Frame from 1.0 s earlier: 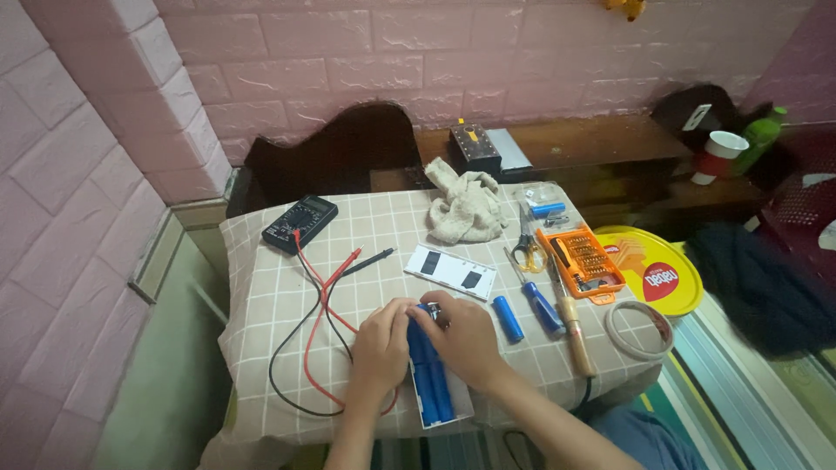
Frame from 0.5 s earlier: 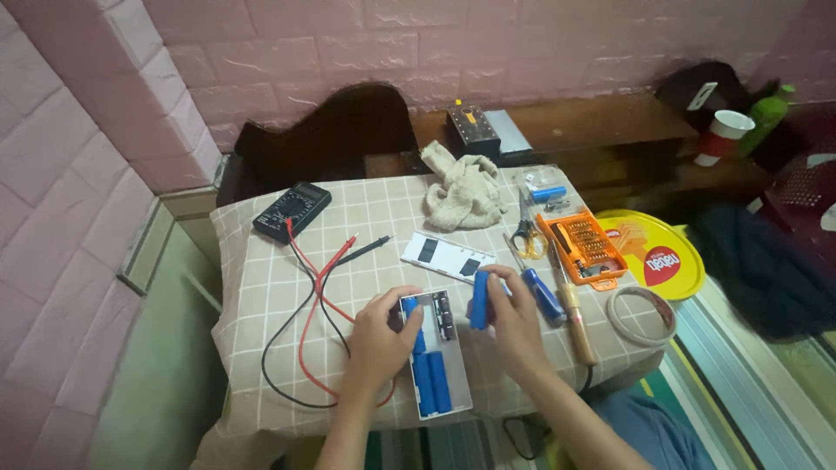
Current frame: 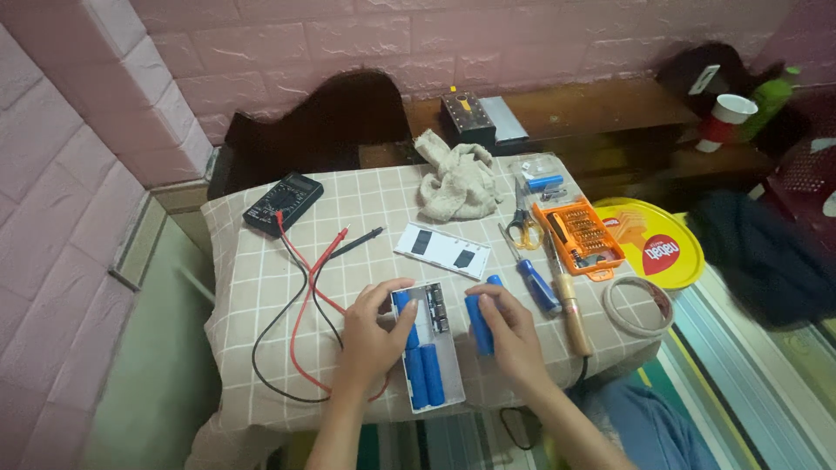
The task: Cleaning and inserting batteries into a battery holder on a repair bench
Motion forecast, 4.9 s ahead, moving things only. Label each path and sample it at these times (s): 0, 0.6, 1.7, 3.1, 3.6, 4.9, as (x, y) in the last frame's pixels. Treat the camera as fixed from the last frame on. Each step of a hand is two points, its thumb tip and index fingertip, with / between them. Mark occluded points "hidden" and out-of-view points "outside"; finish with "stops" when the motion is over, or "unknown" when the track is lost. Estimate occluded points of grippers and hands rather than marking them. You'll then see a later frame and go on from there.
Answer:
blue cylindrical battery: (479, 324) (459, 342) (419, 319) (415, 310) stops
blue cylindrical battery: (496, 285) (496, 285) (496, 285) (494, 294) (491, 295) (558, 316)
white battery holder case: (428, 347) (431, 345) (428, 350) (426, 349) (415, 331) (422, 337)
left hand: (413, 304)/(414, 283) (418, 301)/(412, 281) (394, 292)/(412, 279) (419, 303)/(412, 281) (399, 291)/(388, 266) (415, 308)/(403, 263)
right hand: (481, 297)/(465, 296) (434, 355)/(443, 328) (420, 306)/(410, 284) (486, 299)/(495, 275) (481, 302)/(488, 278) (533, 305)/(552, 284)

